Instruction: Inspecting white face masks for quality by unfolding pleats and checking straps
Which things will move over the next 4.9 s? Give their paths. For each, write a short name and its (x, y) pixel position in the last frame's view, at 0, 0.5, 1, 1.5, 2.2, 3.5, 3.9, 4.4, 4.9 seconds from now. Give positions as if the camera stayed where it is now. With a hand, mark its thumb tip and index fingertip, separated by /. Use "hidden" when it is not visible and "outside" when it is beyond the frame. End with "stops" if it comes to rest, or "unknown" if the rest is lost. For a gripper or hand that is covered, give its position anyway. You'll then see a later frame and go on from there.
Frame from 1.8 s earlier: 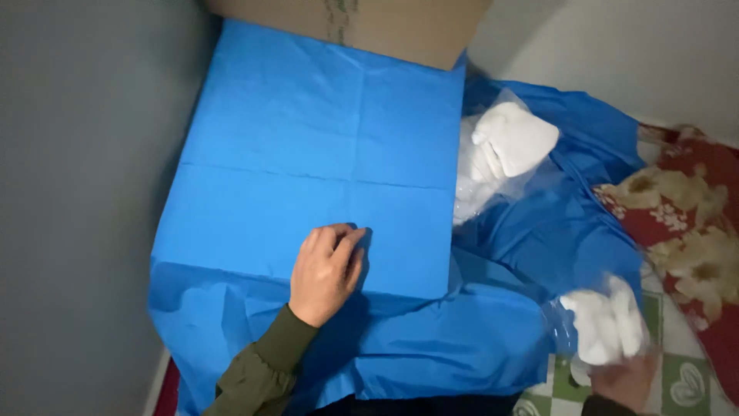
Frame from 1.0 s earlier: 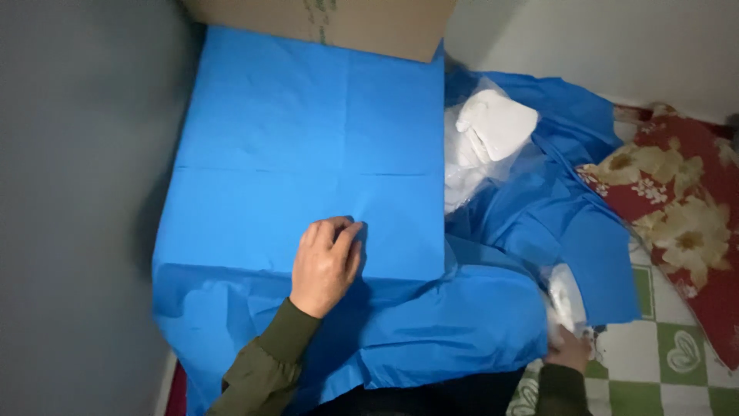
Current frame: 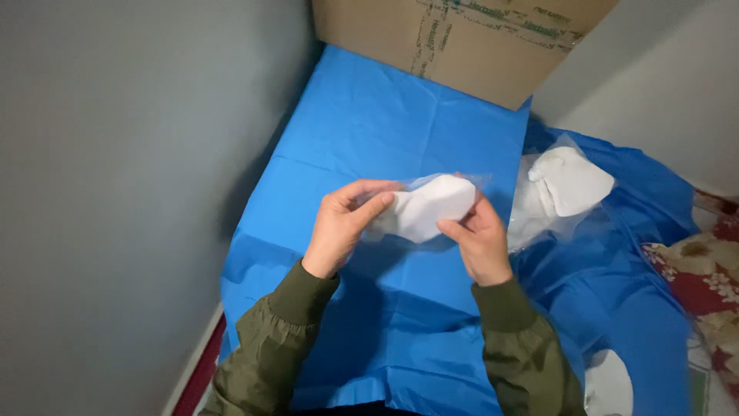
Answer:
clear plastic bag: (425, 206) (445, 174) (354, 100) (338, 103) stops
bundle of white face masks: (425, 208) (420, 196) (416, 191) (456, 184) (472, 171) (469, 159) stops
white face mask: hidden hidden hidden hidden (476, 155) (396, 200) stops
left hand: (397, 195)/(398, 182) (415, 156)/(419, 149) (343, 90)/(301, 49) (352, 182)/(344, 162) (342, 170)/(338, 155) (338, 197)/(345, 194) (349, 199)/(346, 190) stops
right hand: (437, 224)/(460, 182) (415, 222)/(433, 183) (434, 202)/(443, 173) (470, 192)/(486, 170) (491, 169)/(506, 149) (424, 218)/(416, 201) (453, 205)/(452, 187) (478, 174)/(508, 150) (489, 171)/(499, 156)

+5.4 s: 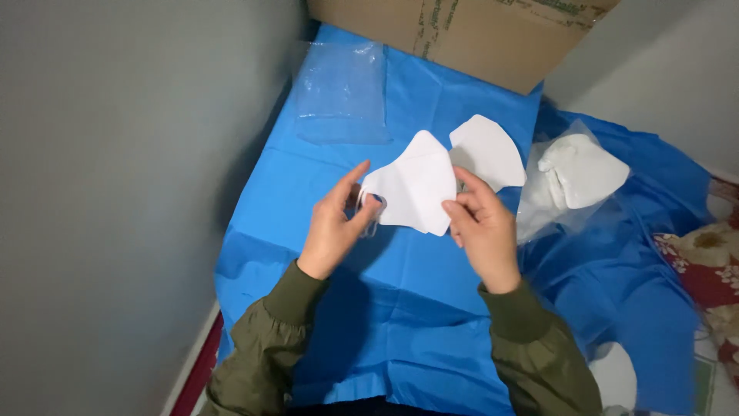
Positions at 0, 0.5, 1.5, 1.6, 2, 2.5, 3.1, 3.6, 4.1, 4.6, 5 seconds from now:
white face mask: (488, 151) (488, 151) (486, 148) (484, 149) (482, 152) (409, 183) (402, 190) stops
white face mask: hidden hidden hidden hidden hidden (488, 153) (488, 153) (488, 153) (488, 153) (481, 153) (445, 187)
left hand: (380, 207)/(366, 165) (352, 203)/(358, 187) (357, 192)/(350, 178) (356, 192)/(350, 179) (357, 192)/(351, 179) (380, 207)/(367, 165) (351, 204)/(356, 184) (357, 198)/(355, 184) (361, 197)/(356, 181) (362, 197)/(356, 180) (365, 202)/(353, 164)
right hand: (452, 204)/(457, 173) (429, 204)/(423, 181) (491, 167)/(524, 138) (491, 166)/(522, 139) (505, 161)/(511, 148) (446, 199)/(447, 177) (432, 201)/(426, 183) (439, 203)/(434, 188) (494, 163)/(527, 135) (505, 162)/(511, 153) (486, 184)/(486, 176)

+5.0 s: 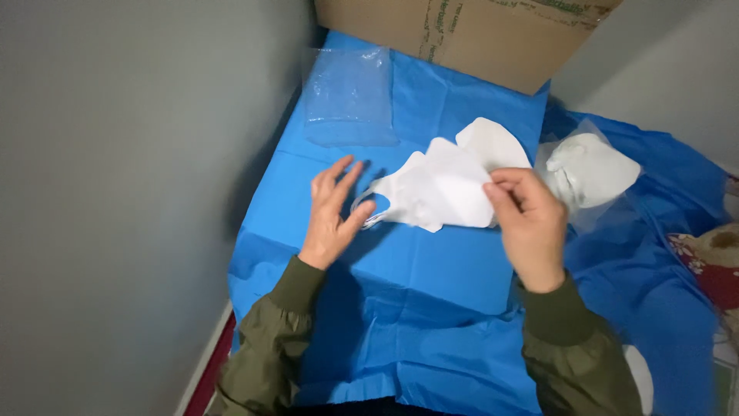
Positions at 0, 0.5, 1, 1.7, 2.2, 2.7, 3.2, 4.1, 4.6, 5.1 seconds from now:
white face mask: (453, 186) (410, 190) (413, 190) (411, 193) (411, 193) (411, 193) (411, 193) hidden hidden hidden
white face mask: (495, 143) (495, 143) (495, 143) (495, 143) (488, 148) (486, 150) (457, 178) (412, 191) stops
left hand: (374, 203)/(362, 165) (367, 193)/(371, 175) (362, 198)/(368, 185) (371, 195)/(365, 180) (368, 195)/(365, 181) (368, 195)/(365, 181) (379, 197)/(365, 160) (364, 198)/(370, 186) (373, 193)/(365, 178) (372, 192)/(365, 178)
right hand: (493, 184)/(493, 175) (443, 196)/(439, 170) (447, 203)/(433, 189) (502, 158)/(532, 134) (502, 166)/(525, 138) (503, 165)/(520, 142) (494, 179)/(493, 168) (449, 203)/(435, 190) (505, 167)/(529, 138) (505, 167)/(523, 143)

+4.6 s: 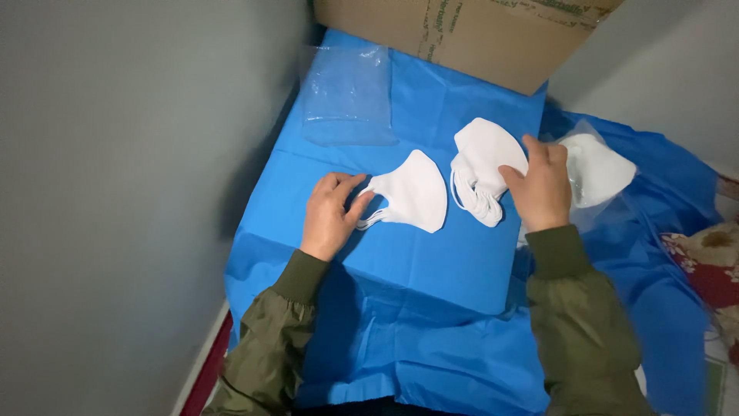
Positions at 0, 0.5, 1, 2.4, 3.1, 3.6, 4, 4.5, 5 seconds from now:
white face mask: (491, 153) (486, 151) (434, 194) (417, 202) (417, 202) (417, 202) hidden hidden hidden
white face mask: hidden hidden (489, 153) (489, 153) (486, 150) (436, 166) (416, 187) stops
left hand: (371, 194)/(363, 179) (370, 192)/(363, 179) (370, 197)/(364, 162) (369, 195)/(361, 173) (369, 194)/(362, 175) (386, 204)/(368, 155) (368, 191)/(372, 171) (362, 198)/(368, 183) (373, 195)/(364, 177)
right hand: (502, 168)/(526, 139) (502, 168)/(520, 143) (474, 199)/(468, 191) (497, 171)/(512, 144) (501, 169)/(521, 143) (476, 183)/(476, 157) (448, 202)/(453, 171) (440, 207)/(435, 187) (482, 183)/(487, 163)

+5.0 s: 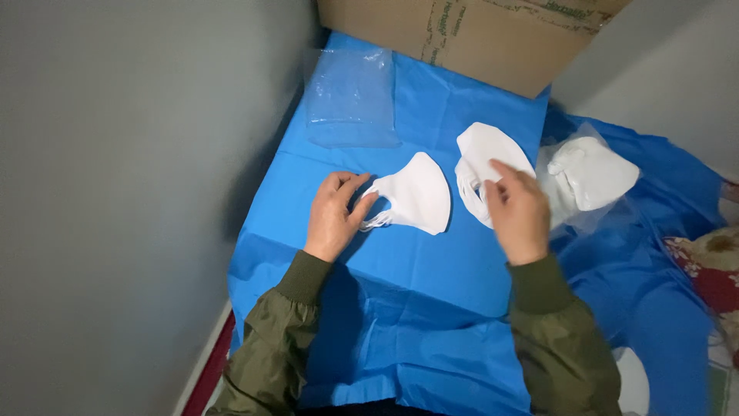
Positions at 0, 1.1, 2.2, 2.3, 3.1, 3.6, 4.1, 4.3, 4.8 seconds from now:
white face mask: (491, 154) (484, 158) (414, 189) (415, 188) (425, 202) (425, 202) (425, 202) hidden hidden
white face mask: hidden hidden (497, 159) (497, 159) (492, 154) (490, 155) (446, 165) (426, 179) (416, 193)
left hand: (376, 197)/(367, 179) (373, 194)/(368, 177) (365, 205)/(370, 188) (365, 203)/(370, 188) (370, 193)/(364, 178) (369, 192)/(363, 177) (404, 202)/(382, 147) (383, 189)/(382, 158) (368, 206)/(373, 185)
right hand: (485, 185)/(491, 165) (515, 166)/(516, 159) (445, 209)/(437, 191) (445, 212)/(438, 194) (500, 169)/(529, 148) (516, 164)/(521, 157) (484, 189)/(487, 160) (463, 199)/(469, 166) (447, 210)/(442, 187)

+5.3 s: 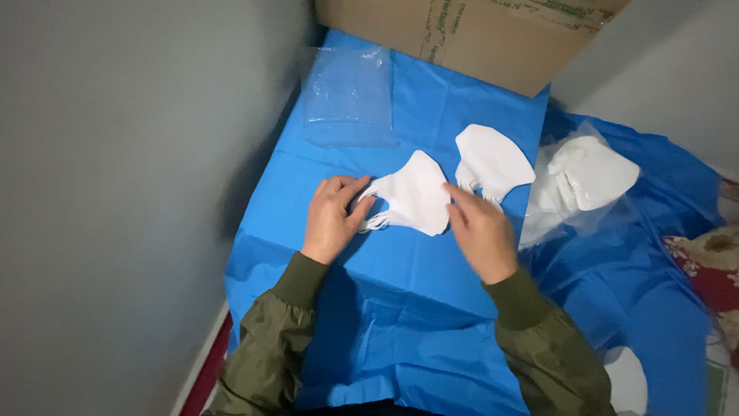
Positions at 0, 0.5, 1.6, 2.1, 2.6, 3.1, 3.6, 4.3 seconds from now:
white face mask: (497, 159) (492, 154) (459, 175) (404, 192) (413, 190) stops
left hand: (370, 199)/(367, 180) (366, 192)/(363, 174) (390, 204)/(373, 157) (382, 189)/(384, 165) (397, 182)/(398, 156) (365, 203)/(366, 182) (372, 202)/(365, 183) (368, 196)/(362, 180)
right hand: (452, 205)/(447, 185) (496, 173)/(530, 139) (498, 181)/(499, 171) (449, 201)/(451, 178) (439, 202)/(447, 164) (445, 198)/(440, 176) (477, 180)/(477, 160) (493, 176)/(523, 146)

